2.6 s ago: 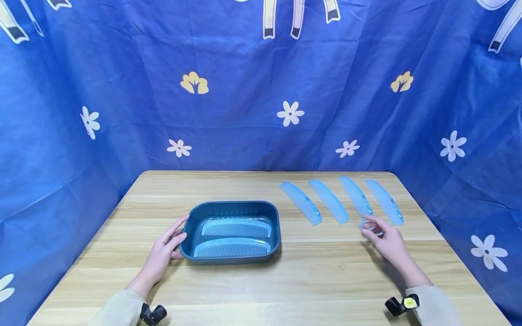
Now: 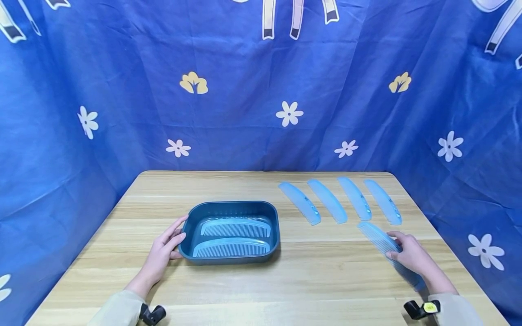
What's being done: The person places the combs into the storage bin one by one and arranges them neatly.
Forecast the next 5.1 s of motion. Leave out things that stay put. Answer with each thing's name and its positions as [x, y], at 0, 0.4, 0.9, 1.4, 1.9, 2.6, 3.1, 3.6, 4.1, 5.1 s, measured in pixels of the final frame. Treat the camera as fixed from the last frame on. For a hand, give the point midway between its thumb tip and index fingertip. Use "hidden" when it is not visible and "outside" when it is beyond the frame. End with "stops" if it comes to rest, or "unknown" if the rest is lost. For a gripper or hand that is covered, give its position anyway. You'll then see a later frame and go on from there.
translucent blue comb: [389, 250] [391, 252] [393, 254] [391, 251] [385, 244] [373, 238] [362, 233] [351, 227] [339, 226] [315, 223]
right hand: [374, 245] [374, 243] [377, 241] [377, 235] [372, 230] [361, 224] [351, 220] [340, 216] [327, 213] [302, 211]

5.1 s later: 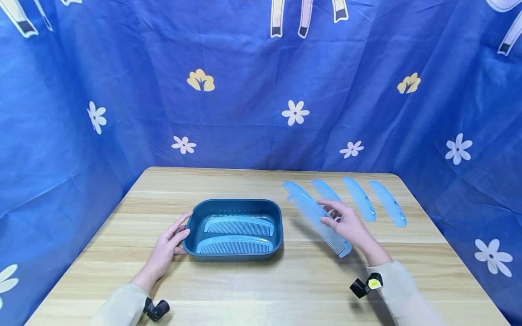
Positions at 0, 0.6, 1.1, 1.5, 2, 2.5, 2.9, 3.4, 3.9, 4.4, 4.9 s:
translucent blue comb: [319, 223] [306, 220] [294, 217] [282, 214] [265, 213] [249, 216] [238, 219] [235, 229] [235, 239] [234, 243] [235, 244]
right hand: [306, 211] [293, 210] [282, 207] [271, 206] [253, 208] [237, 208] [227, 213] [222, 223] [218, 232] stops

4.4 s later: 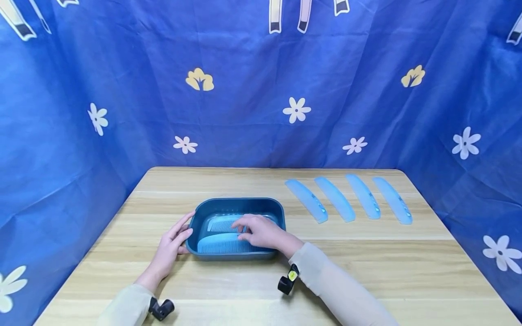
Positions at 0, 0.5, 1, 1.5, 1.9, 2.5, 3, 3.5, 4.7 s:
right hand: [220, 235] [222, 232] [228, 226] [236, 217] [245, 211] [259, 199] [269, 193] [284, 188] [293, 190]

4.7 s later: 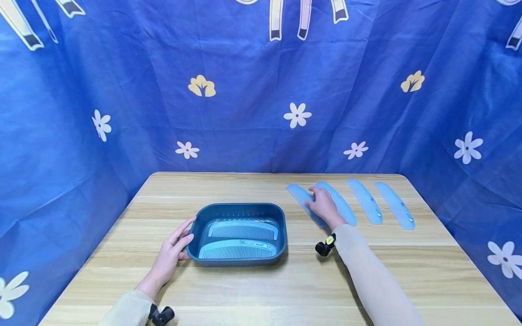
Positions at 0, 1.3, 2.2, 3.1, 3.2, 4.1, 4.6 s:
translucent blue comb: [307, 203] [307, 204] [305, 202] [299, 197] [298, 197] [282, 190] [270, 187]
right hand: [294, 195] [293, 196] [290, 192] [287, 188] [286, 187] [274, 183] [264, 182]

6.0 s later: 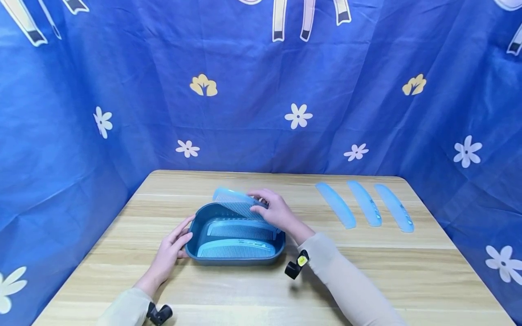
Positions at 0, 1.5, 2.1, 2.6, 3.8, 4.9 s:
translucent blue comb: [248, 207] [241, 227] stops
right hand: [234, 201] [225, 221] [227, 219] [228, 216] [241, 204] [262, 198]

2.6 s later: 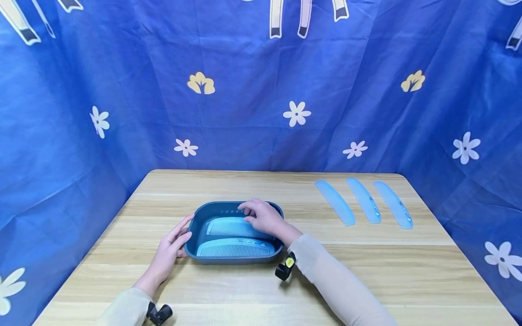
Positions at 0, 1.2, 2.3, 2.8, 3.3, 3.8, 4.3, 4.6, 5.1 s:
right hand: [227, 215] [240, 203] [261, 197] [271, 195] [282, 194] [292, 194] [304, 192] [311, 192] [319, 190]

